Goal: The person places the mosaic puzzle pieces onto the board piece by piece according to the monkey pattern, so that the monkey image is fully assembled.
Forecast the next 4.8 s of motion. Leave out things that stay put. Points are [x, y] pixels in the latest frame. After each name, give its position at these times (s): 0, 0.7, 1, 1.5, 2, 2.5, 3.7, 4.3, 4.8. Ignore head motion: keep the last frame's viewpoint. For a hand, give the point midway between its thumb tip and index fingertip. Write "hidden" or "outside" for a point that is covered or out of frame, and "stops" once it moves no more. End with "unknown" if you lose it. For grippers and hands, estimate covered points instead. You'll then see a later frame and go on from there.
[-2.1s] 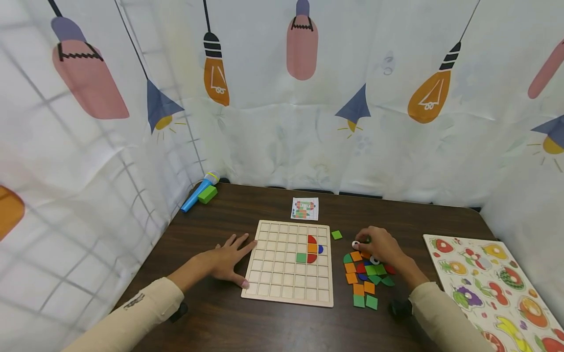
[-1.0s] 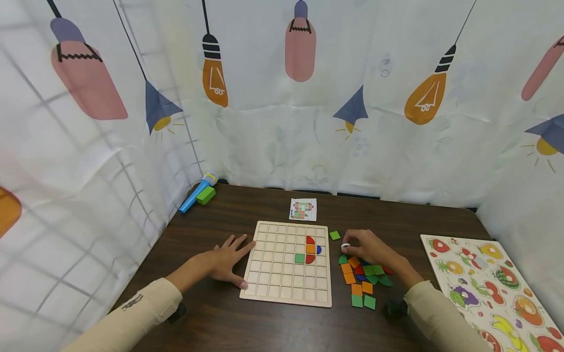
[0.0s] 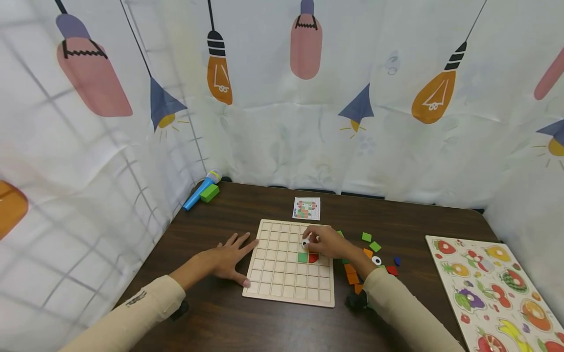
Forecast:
light green square tile: [367, 237] [367, 237] [367, 237] [367, 237] [367, 237] hidden [366, 235] [365, 235] [349, 235]
right hand: [295, 245] [293, 248] [295, 250] [294, 250] [302, 238] [352, 235] [358, 237] [354, 238] [336, 240]

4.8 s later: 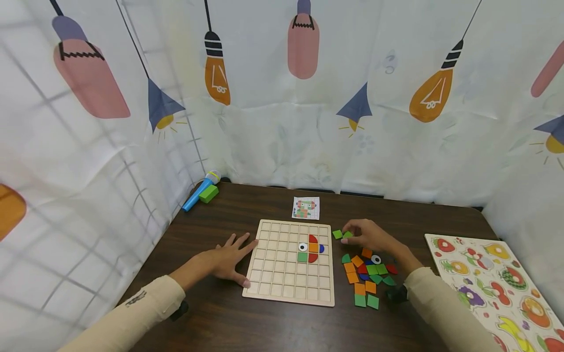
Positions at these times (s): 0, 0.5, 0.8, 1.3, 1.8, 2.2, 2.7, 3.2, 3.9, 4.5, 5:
light green square tile: [348, 235] [317, 232] [308, 232] [303, 236] stops
light green square tile: [374, 246] [374, 246] [374, 246] [374, 246] [374, 246] [374, 246] [376, 245] [376, 245] [350, 232] [306, 232] [294, 235]
right hand: [335, 239] [309, 235] [300, 235] [294, 238] [311, 232] [352, 238] [367, 247] [368, 248] [339, 236] [297, 234] [285, 238]

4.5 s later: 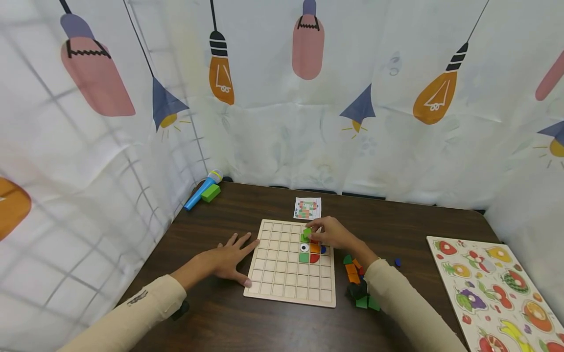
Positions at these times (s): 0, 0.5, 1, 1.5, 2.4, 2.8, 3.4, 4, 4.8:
light green square tile: [308, 233] [296, 236] stops
light green square tile: [340, 234] [340, 234] [339, 234] [338, 234] [340, 234] [338, 233] [328, 231] [299, 231] [284, 234]
right hand: [299, 234] [286, 238] [292, 233] [327, 234] [333, 236] [331, 235] [318, 235] [291, 232] [275, 238]

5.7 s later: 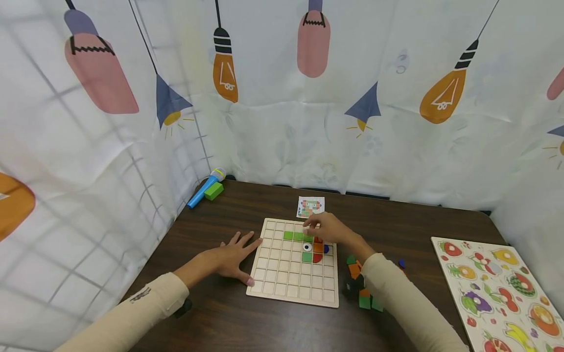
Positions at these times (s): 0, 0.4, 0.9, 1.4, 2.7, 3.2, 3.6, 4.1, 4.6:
red quarter-circle tile: [367, 270] [367, 270] [367, 270] [366, 269] [368, 267] [358, 256] [329, 233] [295, 230] [280, 232]
right hand: [296, 232] [332, 245] [361, 268] [360, 273] [359, 274] [346, 264] [317, 239] [285, 234] [270, 236]

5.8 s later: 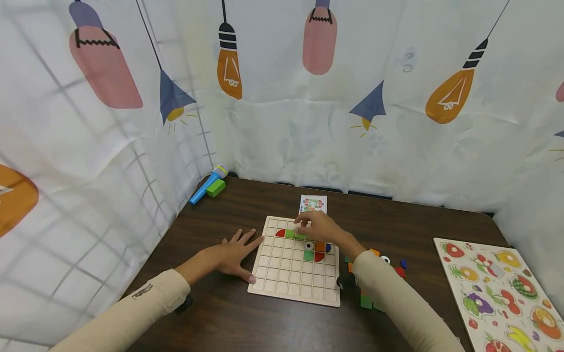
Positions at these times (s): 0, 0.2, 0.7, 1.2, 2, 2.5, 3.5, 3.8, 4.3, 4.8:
orange square tile: [375, 252] [375, 252] [375, 252] [375, 254] [372, 250] [330, 239] [278, 241] stops
right hand: [287, 230] [309, 230] [359, 250] [367, 255] [362, 252] [318, 244] [268, 245] [269, 246] [270, 245] [284, 240]

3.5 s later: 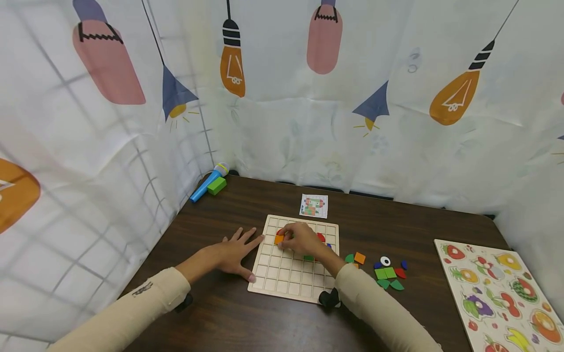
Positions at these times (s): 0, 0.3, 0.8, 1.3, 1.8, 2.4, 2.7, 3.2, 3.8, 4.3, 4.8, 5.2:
small blue semicircle tile: [405, 264] [405, 264] [405, 264] [405, 264] [405, 265] [406, 265] [405, 262] [405, 262] [363, 241] [300, 238] [275, 237] [274, 237]
right hand: [269, 243] [270, 245] [271, 244] [285, 239] [358, 246] [398, 266] [398, 266] [396, 266] [351, 246] [289, 244] [263, 242] [263, 241]

